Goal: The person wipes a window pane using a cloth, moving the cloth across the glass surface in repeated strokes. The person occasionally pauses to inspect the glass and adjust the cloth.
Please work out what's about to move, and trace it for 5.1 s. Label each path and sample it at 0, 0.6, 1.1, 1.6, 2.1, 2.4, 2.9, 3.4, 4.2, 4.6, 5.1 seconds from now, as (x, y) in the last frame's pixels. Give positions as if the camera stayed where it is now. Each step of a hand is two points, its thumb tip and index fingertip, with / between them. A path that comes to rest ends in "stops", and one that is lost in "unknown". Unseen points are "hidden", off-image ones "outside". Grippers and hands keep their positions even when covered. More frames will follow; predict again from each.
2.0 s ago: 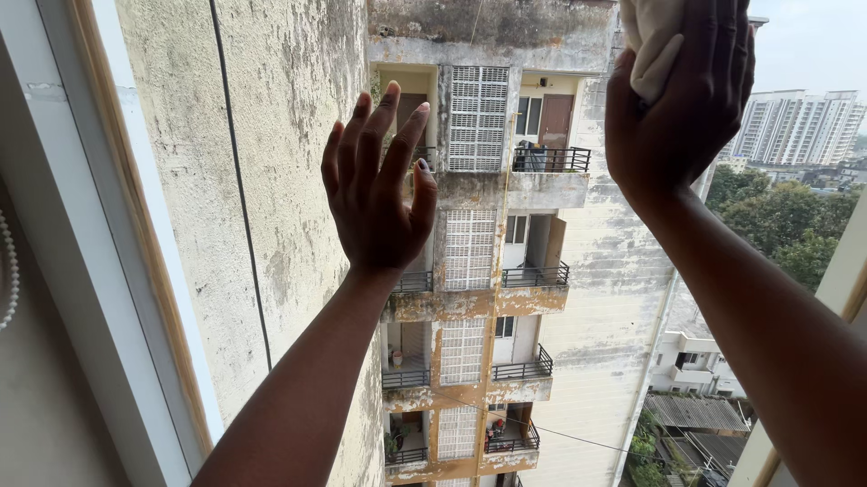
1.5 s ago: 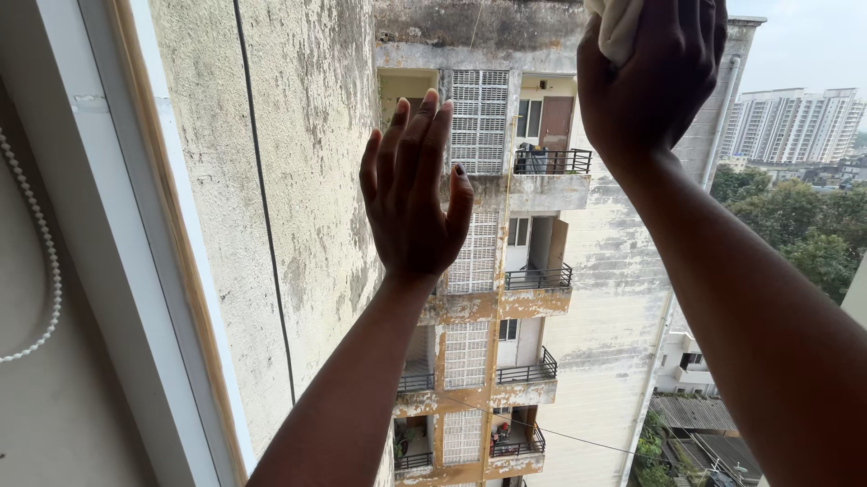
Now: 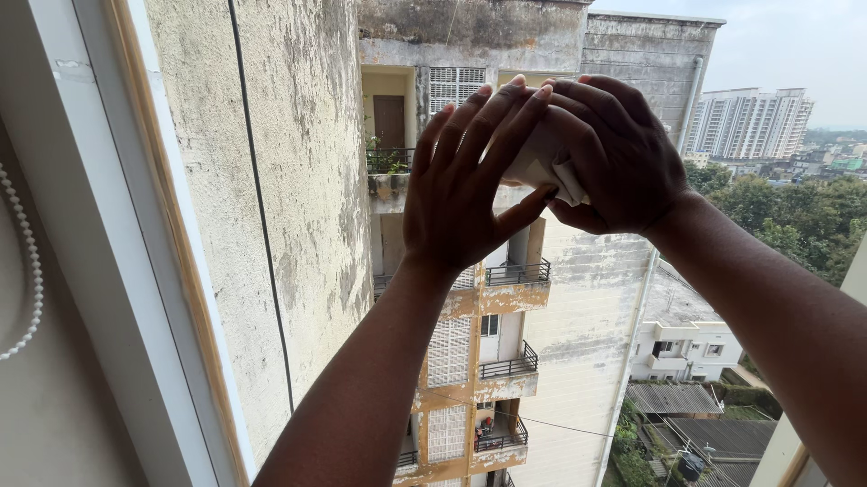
cream cleaning cloth: (549, 152) (541, 107) (553, 126) (538, 150) (513, 124) (516, 126) (487, 143) (466, 137) (444, 75) (432, 116) (453, 148)
left hand: (559, 186)/(536, 97) (513, 137)/(499, 82) (542, 170)/(553, 126) (527, 188)/(511, 146) (511, 145)/(528, 102) (565, 192)/(559, 123) (533, 179)/(516, 151) (501, 166)/(496, 135) (482, 84)/(492, 40) (433, 136)/(424, 53) (499, 185)/(481, 104)
right hand: (529, 180)/(540, 105) (545, 150)/(552, 118) (565, 138)/(580, 119) (538, 177)/(547, 140) (550, 172)/(552, 113) (547, 161)/(586, 104) (551, 177)/(578, 102) (541, 165)/(557, 106) (547, 156)/(556, 112) (555, 152)/(562, 112) (557, 150)/(563, 114)

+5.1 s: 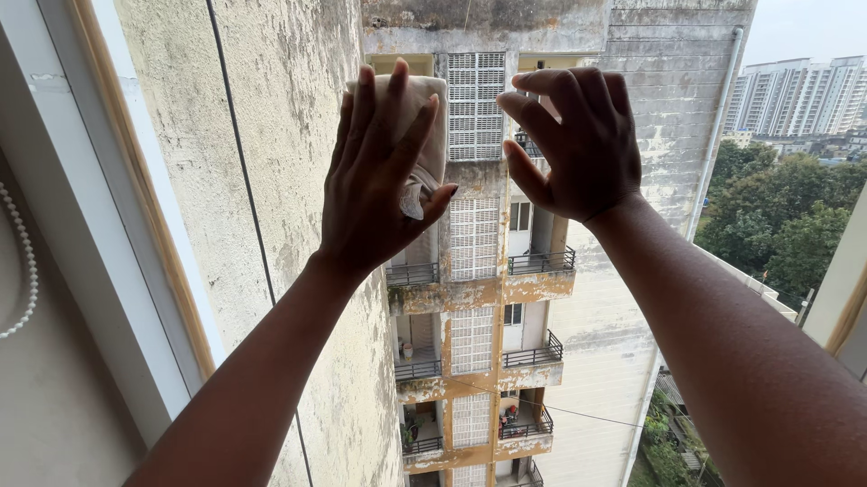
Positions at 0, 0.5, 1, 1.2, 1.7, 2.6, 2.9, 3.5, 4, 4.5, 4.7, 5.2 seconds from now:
cream cleaning cloth: (404, 138) (348, 72) (276, 43) (313, 73) (335, 109) (340, 135) (251, 105) (222, 79) (266, 85) (249, 27) (318, 55) (402, 42)
left hand: (455, 173)/(423, 95) (391, 111)/(341, 24) (321, 53)/outside (349, 118)/(282, 31) (378, 160)/(302, 70) (344, 174)/(328, 107) (274, 151)/(239, 73) (240, 113)/(185, 15) (283, 135)/(237, 35) (279, 48)/outside (324, 95)/outside (409, 78)/outside
right hand: (509, 138)/(511, 102) (510, 138)/(512, 104) (515, 137)/(516, 105) (519, 139)/(517, 108) (497, 128)/(523, 115) (517, 129)/(535, 108) (512, 130)/(529, 111) (512, 130)/(530, 111) (513, 131)/(529, 111) (514, 129)/(528, 110) (516, 129)/(530, 110) (525, 128)/(541, 108)

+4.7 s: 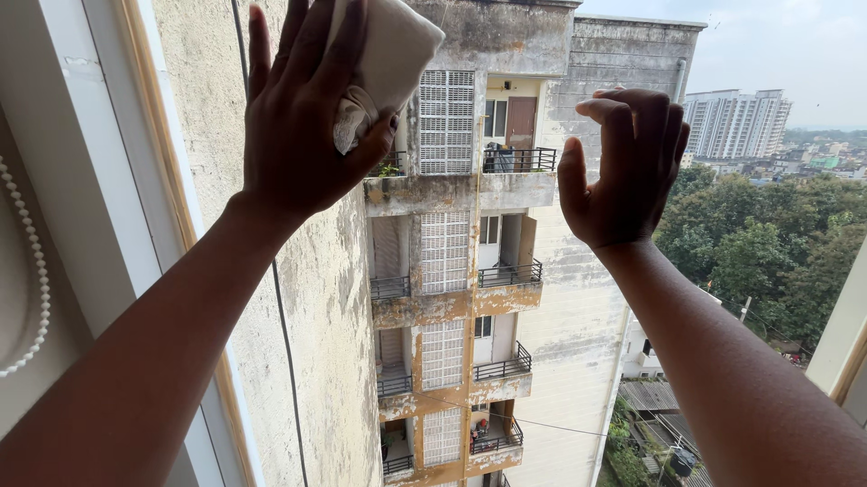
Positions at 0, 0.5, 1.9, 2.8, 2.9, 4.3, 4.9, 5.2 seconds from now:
cream cleaning cloth: (382, 61) (468, 50) (431, 87) (459, 78) (461, 71) (530, 66) (579, 39) (523, 59)
left hand: (380, 103)/outside (467, 87)/(432, 1) (501, 111)/(398, 24) (537, 156)/(420, 30) (538, 155)/(429, 30) (548, 174)/(492, 48) (515, 146)/(491, 52) (499, 118)/(452, 31)
right hand: (575, 139)/(589, 120) (585, 138)/(600, 119) (428, 79)/(414, 41) (436, 79)/(443, 19) (444, 69)/(450, 8) (503, 59)/(508, 28) (568, 64)/(572, 17) (511, 103)/(518, 80)

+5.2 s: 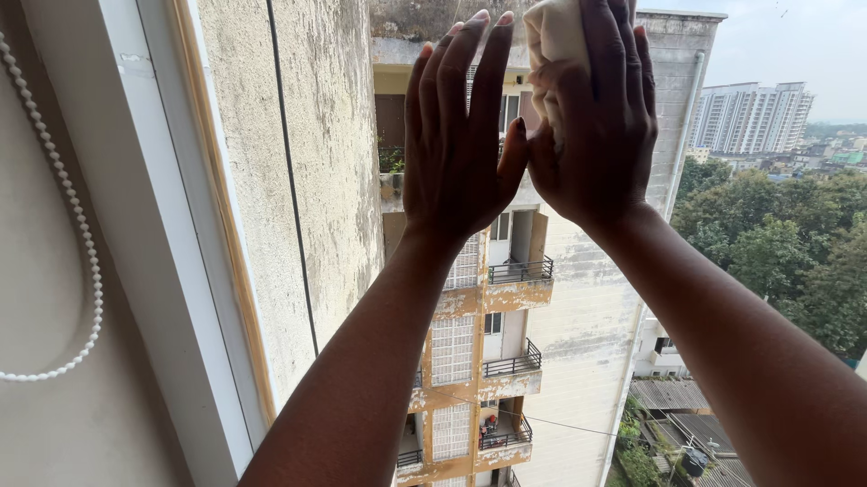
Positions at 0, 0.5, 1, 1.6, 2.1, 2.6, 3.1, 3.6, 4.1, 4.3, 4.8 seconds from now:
cream cleaning cloth: (562, 57) (634, 43) (633, 58) (629, 79) (681, 80) (820, 26) (806, 30) (701, 122) (768, 91) (724, 120) (850, 69)
left hand: (536, 117)/(495, 29) (537, 119)/(504, 32) (539, 132)/(515, 35) (525, 144)/(517, 65) (523, 146)/(524, 64) (533, 126)/(504, 57) (567, 118)/(517, 44) (565, 122)/(531, 52) (555, 120)/(531, 55) (552, 120)/(531, 53) (546, 119)/(529, 53)
right hand: (548, 102)/(557, 78) (594, 55)/(650, 20) (626, 104)/(639, 43) (647, 104)/(639, 28) (686, 115)/(688, 46) (785, 85)/outside (788, 78)/outside (718, 139)/(700, 95) (786, 121)/(788, 61) (752, 145)/(730, 100) (835, 114)/outside

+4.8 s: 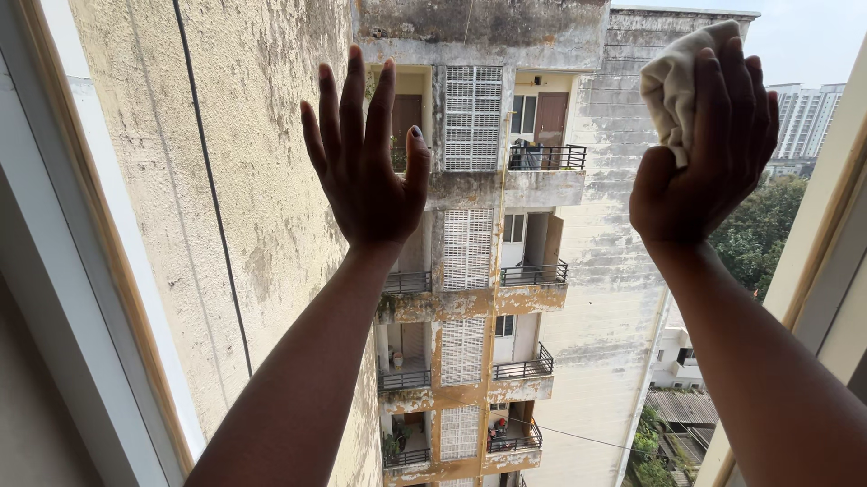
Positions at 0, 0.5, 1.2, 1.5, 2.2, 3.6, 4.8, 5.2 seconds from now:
cream cleaning cloth: (684, 84) (749, 99) (742, 97) (715, 93) (660, 105) (630, 29) (660, 39) (528, 90)
left hand: (410, 127)/(385, 66) (408, 127)/(383, 68) (410, 129)/(386, 69) (411, 130)/(389, 70) (413, 132)/(391, 73) (413, 134)/(394, 77) (416, 135)/(397, 76) (424, 143)/(403, 83)
right hand: (676, 127)/(699, 61) (717, 132)/(778, 68) (710, 139)/(774, 91) (676, 131)/(745, 73) (654, 143)/(680, 87) (641, 73)/outside (634, 60)/outside (524, 127)/(530, 62)

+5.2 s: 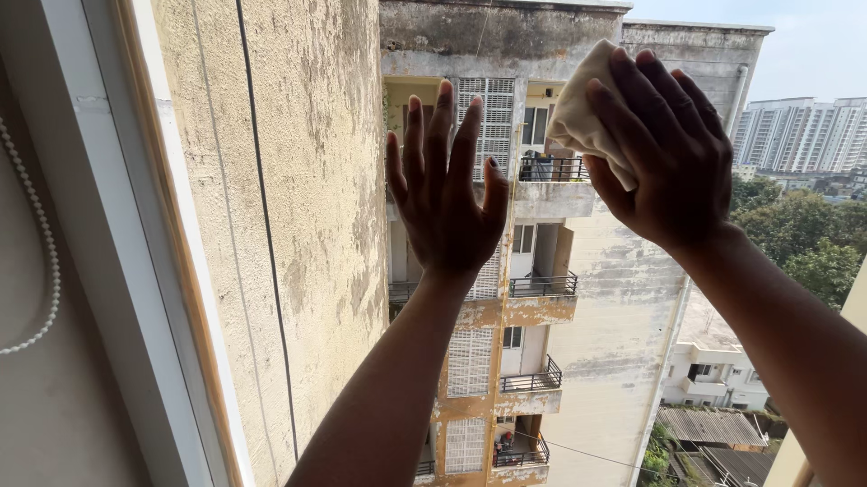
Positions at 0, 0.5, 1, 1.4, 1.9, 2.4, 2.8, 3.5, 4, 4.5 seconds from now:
cream cleaning cloth: (593, 111) (598, 42) (498, 87) (578, 59) (523, 75) (461, 152) (515, 79) (465, 115) (449, 143) (429, 127)
left hand: (487, 161)/(472, 103) (485, 164)/(463, 105) (484, 156)/(442, 93) (411, 133)/(375, 64) (414, 153)/(397, 92) (425, 167)/(395, 99) (433, 183)/(395, 109) (437, 187)/(417, 125) (441, 201)/(439, 149) (404, 164)/(398, 115)
right hand: (586, 146)/(599, 84) (586, 46)/outside (512, 115)/(499, 59) (576, 85)/(599, 10) (542, 103)/(540, 36) (489, 173)/(450, 123) (518, 109)/(538, 48) (485, 151)/(466, 120) (486, 174)/(475, 153) (469, 194)/(470, 171)

